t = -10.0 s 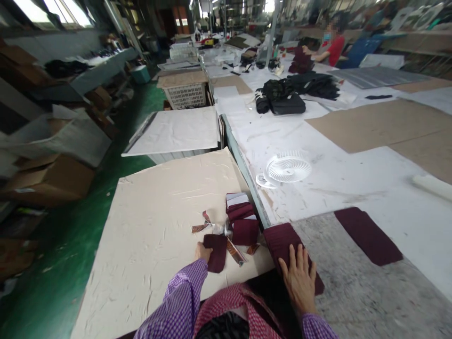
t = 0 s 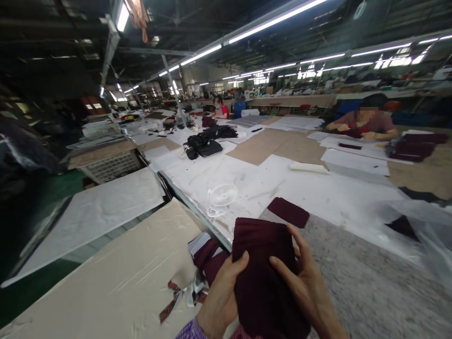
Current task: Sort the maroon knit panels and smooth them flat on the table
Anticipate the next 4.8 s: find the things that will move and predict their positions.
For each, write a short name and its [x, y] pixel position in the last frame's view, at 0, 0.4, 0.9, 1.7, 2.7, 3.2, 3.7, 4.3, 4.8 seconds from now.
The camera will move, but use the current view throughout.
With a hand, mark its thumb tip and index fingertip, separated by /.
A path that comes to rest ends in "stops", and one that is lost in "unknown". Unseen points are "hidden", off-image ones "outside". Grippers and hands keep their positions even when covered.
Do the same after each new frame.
stack of maroon knit panels: [265, 275] [260, 278] [260, 277] [269, 290] [259, 291] [256, 291] [257, 288] [256, 283] [250, 277]
left hand: [250, 253]/[256, 245] [244, 254]/[251, 248] [245, 258]/[248, 256] [262, 293]/[261, 262] [247, 283]/[246, 267] [248, 283]/[250, 272] [250, 282]/[251, 272] [252, 275]/[253, 265] [242, 267]/[242, 256]
right hand: [276, 253]/[286, 226] [282, 256]/[282, 252] [292, 268]/[287, 265] [286, 272]/[290, 256] [283, 275]/[282, 261] [277, 280]/[271, 272] [276, 275]/[268, 273] [274, 277]/[271, 278] [273, 290]/[281, 299]

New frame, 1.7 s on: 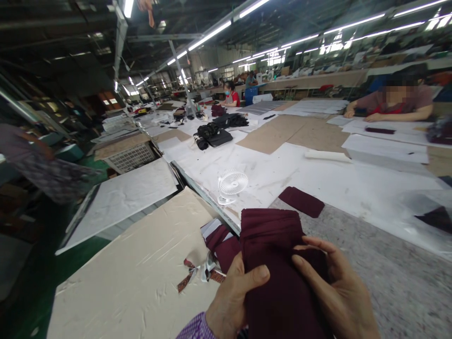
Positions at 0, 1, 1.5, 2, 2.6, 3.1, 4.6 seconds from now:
stack of maroon knit panels: [277, 268] [267, 269] [264, 268] [265, 265] [264, 261] [258, 256] [262, 254]
left hand: [270, 270]/[270, 243] [255, 261]/[255, 248] [256, 260]/[259, 251] [258, 260]/[259, 251] [260, 254]/[262, 246] [251, 246]/[251, 237] [251, 243]/[251, 232]
right hand: [296, 254]/[300, 240] [292, 256]/[292, 243] [285, 260]/[280, 252] [285, 255]/[277, 253] [283, 258]/[280, 258] [281, 269]/[289, 278] [275, 254]/[269, 257]

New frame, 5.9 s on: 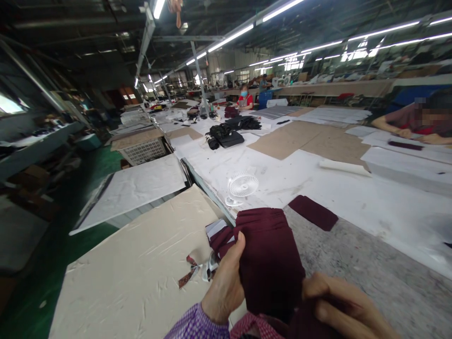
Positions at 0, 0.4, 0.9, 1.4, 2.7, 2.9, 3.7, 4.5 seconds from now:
stack of maroon knit panels: [269, 261] [274, 269] [273, 266] [272, 265] [270, 257] [271, 259] [262, 250] [268, 259]
left hand: [245, 232]/[262, 230] [236, 231]/[269, 231] [270, 263]/[267, 240] [267, 263]/[270, 245] [241, 229]/[266, 231] [239, 229]/[264, 229] [229, 224]/[251, 224] [237, 229]/[263, 227]
right hand: [297, 289]/[298, 303] [288, 261]/[283, 262] [287, 260]/[278, 258] [285, 257]/[290, 245] [285, 262]/[290, 278] [285, 263]/[287, 275] [293, 266]/[283, 260] [285, 258]/[277, 249]

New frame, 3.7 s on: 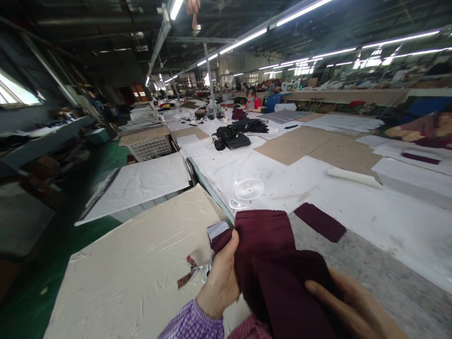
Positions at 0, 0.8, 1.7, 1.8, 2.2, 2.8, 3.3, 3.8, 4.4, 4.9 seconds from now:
stack of maroon knit panels: [272, 259] [282, 275] hidden hidden [288, 272] hidden hidden hidden [256, 251] [217, 267]
bunch of maroon knit panels: hidden hidden hidden hidden hidden hidden hidden hidden [275, 305] [341, 324]
left hand: [237, 229]/[261, 231] [246, 235]/[274, 235] [276, 282]/[275, 256] [274, 277]/[273, 254] [270, 265]/[272, 253] [270, 275]/[273, 254] [267, 277]/[271, 253] [266, 259]/[263, 245] [234, 237]/[258, 240] [207, 269]/[208, 262]
right hand: [305, 280]/[293, 271] [296, 270]/[286, 260] [297, 276]/[297, 264] [296, 277]/[300, 279] [294, 266]/[299, 277] [292, 266]/[293, 244] [294, 269]/[294, 260] [282, 281]/[285, 279] [279, 302]/[280, 307] [336, 293]/[337, 300]

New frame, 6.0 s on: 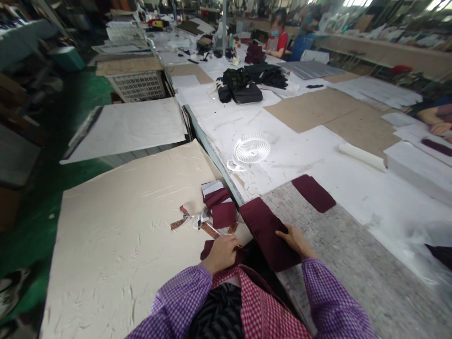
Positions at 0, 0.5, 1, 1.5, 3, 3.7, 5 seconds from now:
left hand: [234, 250]/[242, 247] [248, 252]/[256, 248] [244, 247]/[258, 236] [243, 248]/[259, 235] [252, 267]/[267, 249] [257, 263]/[268, 251] [258, 263]/[267, 251]

